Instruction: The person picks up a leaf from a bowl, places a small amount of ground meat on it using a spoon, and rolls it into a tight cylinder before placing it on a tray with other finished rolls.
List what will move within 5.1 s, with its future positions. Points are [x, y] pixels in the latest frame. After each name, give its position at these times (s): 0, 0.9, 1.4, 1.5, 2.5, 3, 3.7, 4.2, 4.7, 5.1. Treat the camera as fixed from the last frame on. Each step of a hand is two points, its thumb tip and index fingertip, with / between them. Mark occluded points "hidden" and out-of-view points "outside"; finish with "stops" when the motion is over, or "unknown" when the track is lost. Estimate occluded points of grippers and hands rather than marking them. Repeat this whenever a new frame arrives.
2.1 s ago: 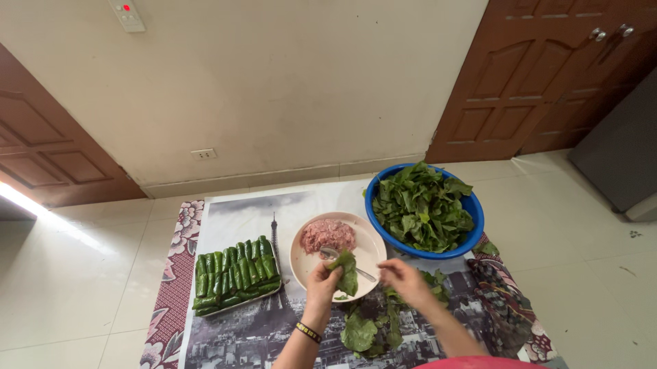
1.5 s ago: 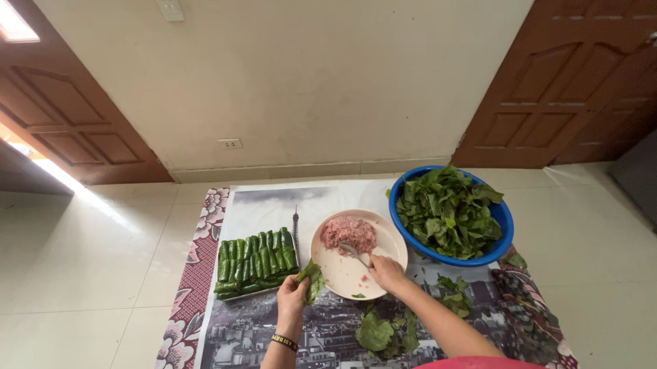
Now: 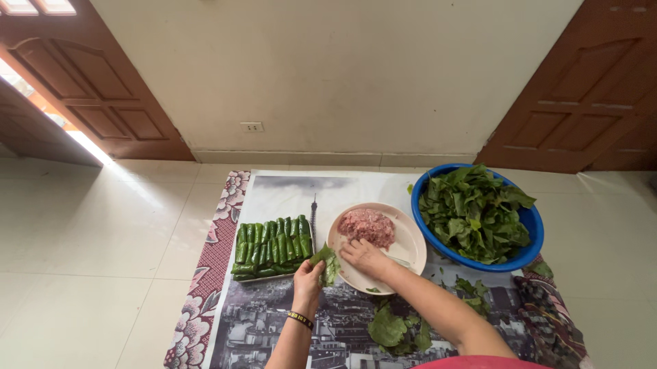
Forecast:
green leaf wrapper: [327, 263] [353, 275] [356, 280] [358, 281] [356, 279] [352, 274] [360, 273] [357, 262] [356, 256] [351, 259]
left hand: [321, 260]/[322, 260] [346, 261]/[351, 254] [350, 260]/[353, 253] [353, 262]/[355, 255] [349, 264]/[350, 253] [344, 260]/[346, 250] [354, 262]/[356, 256] [348, 259]/[353, 256] [352, 264]/[351, 259] [344, 264]/[342, 263]
right hand: [356, 259]/[340, 250] [353, 263]/[349, 243] [355, 272]/[354, 251] [359, 266]/[356, 253] [365, 266]/[362, 256] [381, 251]/[376, 251] [372, 269]/[364, 259] [359, 270]/[357, 259] [362, 262]/[361, 257] [354, 264]/[351, 263]

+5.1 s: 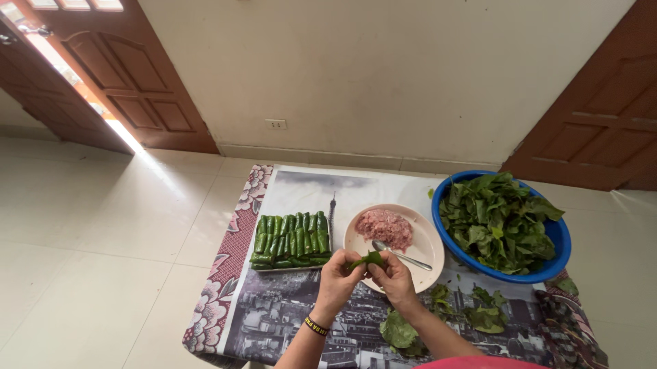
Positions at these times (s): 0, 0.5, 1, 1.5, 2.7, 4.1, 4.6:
green leaf wrapper: [370, 260] [354, 264] [324, 272] [279, 261] [293, 256] hidden hidden
left hand: [362, 264]/[360, 263] [347, 267]/[346, 265] [328, 275]/[327, 269] [268, 258]/[268, 252] [284, 262]/[281, 245] [447, 279]/[444, 273] [438, 268]/[428, 272]
right hand: [373, 265]/[370, 264] [355, 268]/[355, 268] [336, 268]/[334, 265] [288, 259]/[289, 255] [304, 260]/[305, 256] [459, 272]/[459, 275] [468, 269]/[465, 267]

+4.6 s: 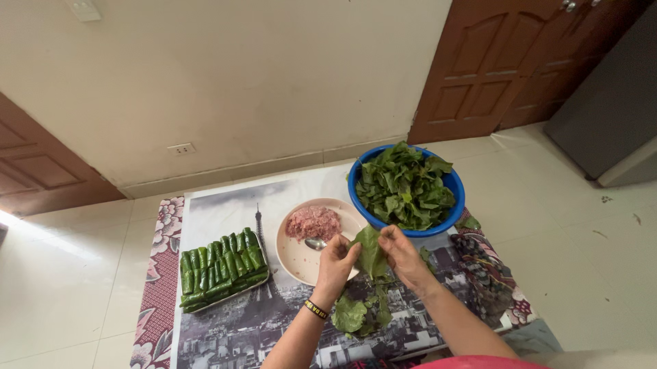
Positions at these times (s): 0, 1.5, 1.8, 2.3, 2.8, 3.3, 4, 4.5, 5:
layered green leaf wrapper: [370, 251] [369, 246] [362, 241] [392, 223] [392, 220] [311, 246] [339, 292] [341, 270] [375, 270]
round green leaf: [349, 314] [349, 314] [349, 314] [349, 314] [349, 314] [349, 314] [346, 305] [343, 272] hidden
left hand: [360, 245]/[352, 252] [361, 241]/[371, 241] [362, 239]/[363, 236] [387, 219]/[384, 218] [389, 220]/[385, 219] [309, 246]/[308, 238] [339, 290]/[342, 280] [342, 269]/[347, 267] [372, 268]/[377, 266]
right hand: [382, 238]/[381, 237] [375, 241]/[375, 241] [372, 244]/[372, 241] [391, 234]/[385, 233] [403, 229]/[400, 228] [397, 280]/[385, 269] [351, 288]/[351, 287] [379, 273]/[376, 270] [421, 244]/[411, 239]

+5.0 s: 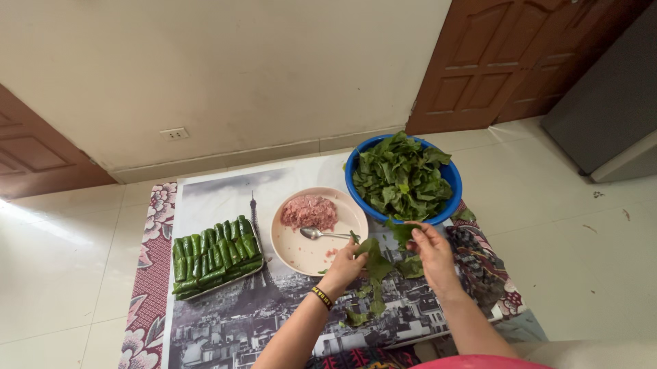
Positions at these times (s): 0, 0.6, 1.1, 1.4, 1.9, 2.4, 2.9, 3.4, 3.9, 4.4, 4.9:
metal spoon: [327, 235] [327, 235] [327, 235] [327, 235] [327, 235] [327, 235] [327, 235] [327, 235] [327, 235] [327, 235] [310, 230]
layered green leaf wrapper: [370, 256] [372, 264] [373, 274] [378, 277] [358, 250] [350, 238] [348, 232] [343, 238] [332, 239] [319, 251] [289, 261]
left hand: [367, 254]/[372, 252] [362, 256]/[364, 253] [360, 254]/[369, 259] [365, 259]/[374, 262] [357, 245]/[358, 233] [338, 238]/[345, 232] [346, 241]/[348, 235] [338, 235]/[345, 228] [327, 237]/[329, 230] [315, 249]/[310, 241] [287, 262]/[282, 262]
right hand: [416, 231]/[406, 226] [383, 244]/[377, 237] [386, 259]/[387, 259] [382, 259]/[379, 261] [363, 254]/[370, 250] [355, 248]/[355, 249] [352, 241]/[353, 244] [356, 240]/[356, 216] [344, 250]/[332, 232] [327, 245]/[320, 242] [333, 235]/[335, 229]

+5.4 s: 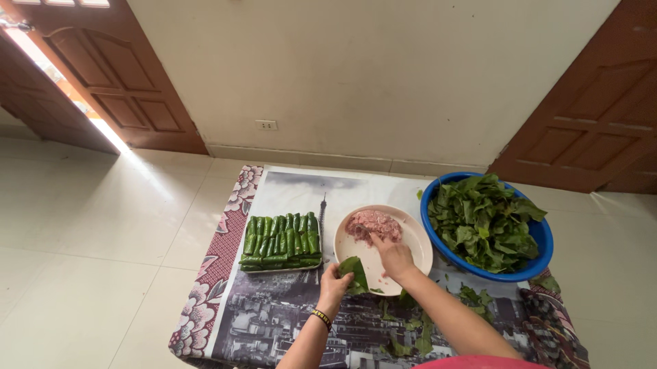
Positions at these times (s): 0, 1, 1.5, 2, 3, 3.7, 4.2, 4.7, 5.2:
metal spoon: [371, 241] [384, 260] [397, 247] stops
layered green leaf wrapper: [353, 274] [334, 272] [332, 269] [358, 271] [368, 273] [369, 272] [367, 272] [366, 269] [373, 271]
small portion of ground meat: hidden [350, 241] [350, 243] [355, 256] hidden [373, 256] [371, 256] [366, 255] [374, 256]
left hand: [353, 273]/[349, 267] [331, 270]/[331, 267] [331, 265]/[329, 261] [355, 264]/[358, 258] [365, 267]/[371, 258] [365, 265]/[372, 257] [367, 257]/[369, 252] [371, 255]/[367, 250] [370, 260]/[373, 251]
right hand: [382, 252]/[373, 235] [394, 262]/[393, 258] [354, 250]/[346, 244] [358, 252]/[354, 250] [372, 260]/[370, 249] [376, 264]/[376, 246] [375, 267]/[379, 243] [377, 261]/[380, 252] [380, 265]/[381, 243]

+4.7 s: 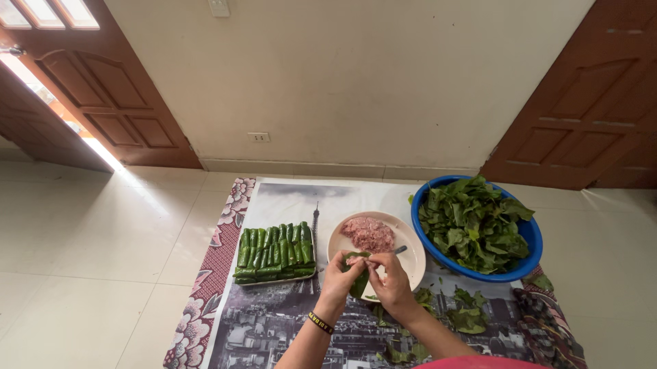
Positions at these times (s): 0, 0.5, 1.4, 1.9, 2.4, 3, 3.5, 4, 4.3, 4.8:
layered green leaf wrapper: [358, 277] [366, 279] [366, 281] [373, 263] [358, 264] [339, 279] [292, 268] stops
left hand: [363, 262]/[360, 257] [363, 267]/[365, 258] [364, 269]/[367, 259] [368, 271]/[367, 260] [358, 269]/[356, 268] [342, 279]/[339, 277] [276, 272]/[275, 263] [278, 269]/[279, 265] [282, 271]/[279, 264] [289, 272]/[282, 264]
right hand: [369, 269]/[371, 259] [373, 272]/[373, 250] [375, 269]/[373, 261] [380, 267]/[375, 259] [367, 270]/[364, 271] [350, 276]/[347, 276] [307, 266]/[306, 264] [297, 270]/[293, 265] stops

